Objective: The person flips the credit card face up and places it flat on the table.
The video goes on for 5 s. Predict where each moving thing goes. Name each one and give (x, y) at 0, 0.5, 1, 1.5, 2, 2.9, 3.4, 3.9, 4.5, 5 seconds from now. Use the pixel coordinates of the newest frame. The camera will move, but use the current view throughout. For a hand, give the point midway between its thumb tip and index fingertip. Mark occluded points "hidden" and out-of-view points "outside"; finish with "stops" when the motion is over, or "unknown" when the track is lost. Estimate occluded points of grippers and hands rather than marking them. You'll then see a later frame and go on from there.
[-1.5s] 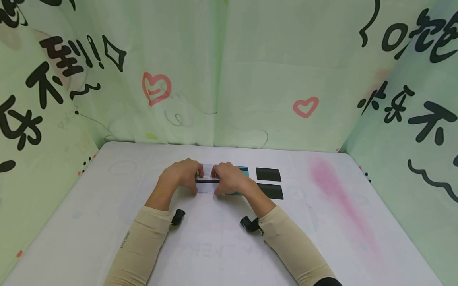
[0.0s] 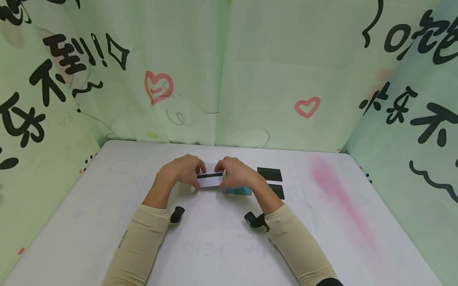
white credit card: (210, 180) (211, 179) (212, 180) (214, 181) (215, 181) (219, 179) (220, 179) stops

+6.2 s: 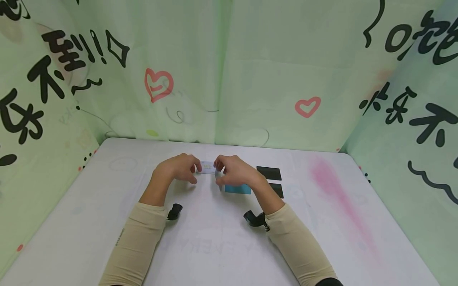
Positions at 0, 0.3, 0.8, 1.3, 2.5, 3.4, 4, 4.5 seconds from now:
white credit card: (217, 173) (216, 174) (215, 174) (212, 175) (207, 176) (206, 179) stops

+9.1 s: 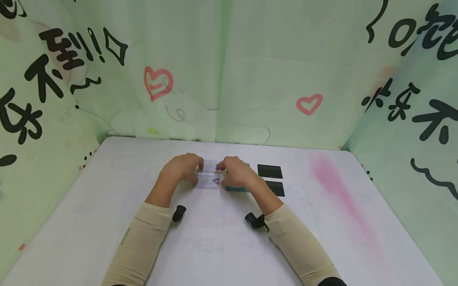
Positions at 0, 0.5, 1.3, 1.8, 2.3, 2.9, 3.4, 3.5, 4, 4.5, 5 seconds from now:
left hand: (206, 176) (212, 172) (222, 167) (230, 165) (235, 165) stops
right hand: (226, 176) (230, 172) (242, 166) (250, 165) stops

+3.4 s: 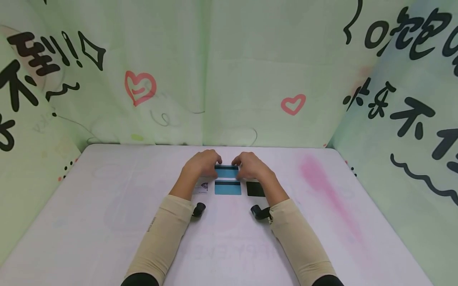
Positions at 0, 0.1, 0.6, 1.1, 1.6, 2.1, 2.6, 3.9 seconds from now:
right hand: (240, 170) (240, 170) (240, 171) (240, 170) (240, 170) (239, 169) (241, 168) (248, 164)

